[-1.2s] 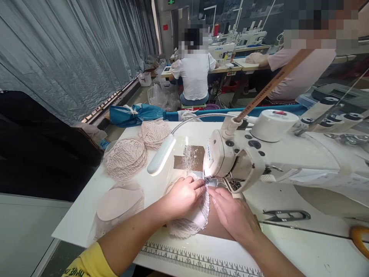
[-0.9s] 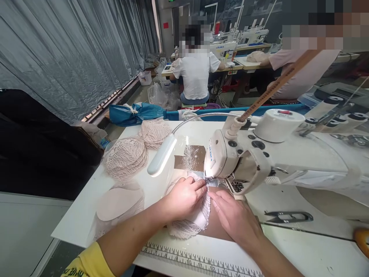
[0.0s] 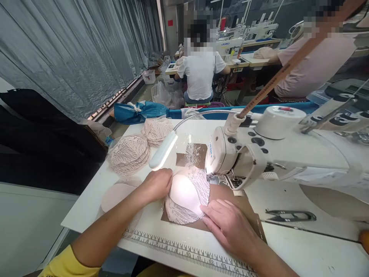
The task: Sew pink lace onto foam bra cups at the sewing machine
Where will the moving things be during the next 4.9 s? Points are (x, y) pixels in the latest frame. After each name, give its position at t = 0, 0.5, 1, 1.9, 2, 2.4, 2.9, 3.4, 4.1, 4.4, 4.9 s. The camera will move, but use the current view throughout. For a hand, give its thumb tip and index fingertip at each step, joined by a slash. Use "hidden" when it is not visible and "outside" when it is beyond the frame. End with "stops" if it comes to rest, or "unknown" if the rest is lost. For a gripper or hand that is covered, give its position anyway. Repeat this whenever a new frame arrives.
foam bra cup with pink lace: (187, 196) (187, 196) (187, 192) (188, 190) (188, 190) (189, 186) (190, 186) (189, 185) (190, 181) stops
left hand: (170, 176)/(169, 182) (191, 194)/(192, 188) (191, 194)/(192, 189) (190, 188)/(190, 183) (190, 187)/(190, 182) (189, 186)/(189, 180) (191, 187)/(189, 187) (191, 186)/(189, 188) (189, 180)/(190, 177) (189, 178)/(189, 173) (184, 185)/(184, 176)
right hand: (207, 215)/(201, 212) (214, 205)/(206, 203) (220, 202)/(209, 201) (222, 196)/(208, 188) (222, 195)/(208, 186) (225, 197)/(210, 190) (227, 199)/(211, 196) (222, 197)/(207, 190) (223, 195)/(208, 185) stops

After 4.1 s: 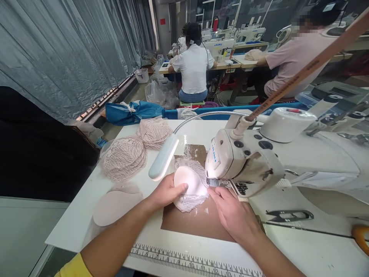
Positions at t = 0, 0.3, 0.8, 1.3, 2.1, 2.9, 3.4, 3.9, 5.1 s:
left hand: (189, 184)/(190, 180) (189, 183)/(189, 176) (184, 189)/(184, 179) (172, 206)/(162, 212) (203, 197)/(208, 190) (202, 209)/(201, 200) (192, 205)/(201, 201) (201, 213)/(202, 204) (202, 196)/(207, 188)
right hand: (225, 199)/(209, 188) (223, 198)/(207, 189) (223, 200)/(207, 190) (227, 198)/(211, 188) (223, 200)/(208, 190) (222, 200)/(213, 193) (211, 197)/(206, 199) (212, 210)/(203, 205) (223, 206)/(207, 198)

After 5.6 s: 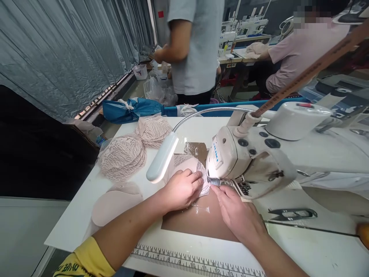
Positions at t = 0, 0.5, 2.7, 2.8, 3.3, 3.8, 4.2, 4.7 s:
foam bra cup with pink lace: (187, 176) (185, 174) (173, 159) stops
foam bra cup with pink lace: (114, 207) (114, 207) (133, 216) (150, 252) (196, 249) (194, 234) (199, 229) (198, 229)
left hand: (201, 190)/(204, 181) (200, 193)/(207, 188) outside (149, 266)/(157, 253) (190, 256)/(183, 250) (185, 212)/(189, 206) (193, 202)/(190, 198) (202, 202)/(201, 202)
right hand: (226, 196)/(212, 185) (224, 200)/(209, 190) (144, 216)/(153, 224) (166, 233)/(172, 242) (208, 236)/(205, 209) (222, 238)/(214, 216) (215, 220)/(214, 227) (216, 213)/(224, 225)

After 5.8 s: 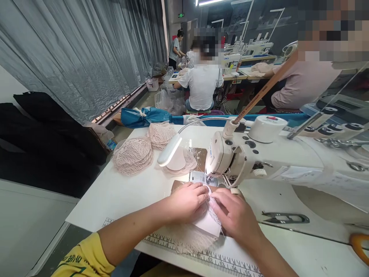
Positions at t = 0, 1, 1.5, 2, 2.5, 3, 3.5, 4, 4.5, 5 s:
foam bra cup with pink lace: (195, 218) (189, 198) (188, 198) (186, 193) (186, 193) (186, 193) (189, 192) (190, 187) (189, 185) (189, 184)
left hand: (207, 208)/(212, 198) (197, 194)/(205, 187) (203, 203)/(208, 192) (201, 193)/(208, 189) (201, 195)/(209, 190) (200, 195)/(209, 188) (201, 194)/(209, 187) (201, 189)/(208, 184) (199, 185)/(204, 181) (199, 195)/(209, 190)
right hand: (215, 200)/(211, 198) (220, 193)/(212, 189) (220, 197)/(207, 193) (221, 196)/(207, 187) (220, 196)/(208, 188) (220, 196)/(208, 187) (220, 195)/(209, 187) (220, 197)/(209, 190) (219, 195)/(208, 186) (219, 196)/(208, 191)

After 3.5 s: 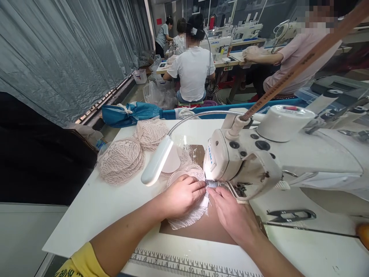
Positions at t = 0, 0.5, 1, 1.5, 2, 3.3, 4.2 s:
foam bra cup with pink lace: (187, 197) (187, 191) (186, 189) (186, 188) stops
left hand: (201, 199)/(208, 190) (200, 194)/(207, 187) (197, 189)/(202, 183) (198, 201)/(209, 194) (198, 198)/(207, 188) (198, 206)/(208, 198) (202, 219)/(206, 206)
right hand: (221, 198)/(208, 188) (222, 200)/(208, 191) (221, 198)/(207, 188) (220, 200)/(207, 194) (221, 201)/(207, 195) (224, 207)/(209, 201) (218, 218)/(203, 214)

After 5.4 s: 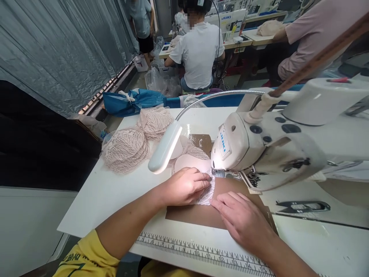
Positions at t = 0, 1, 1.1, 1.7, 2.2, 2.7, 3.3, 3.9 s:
foam bra cup with pink lace: (193, 174) (193, 171) (193, 170) (192, 167) (191, 165) (189, 169) (194, 186) (195, 183)
left hand: (206, 192)/(211, 185) (206, 187)/(214, 178) (207, 188)/(214, 180) (207, 187)/(214, 182) (204, 181)/(212, 176) (202, 180)/(205, 170) (211, 195)/(214, 187) (211, 194)/(215, 182)
right hand: (224, 207)/(211, 205) (229, 195)/(213, 188) (229, 194)/(214, 187) (229, 193)/(213, 185) (229, 188)/(213, 177) (229, 189)/(214, 179) (229, 196)/(216, 187) (231, 197)/(217, 190)

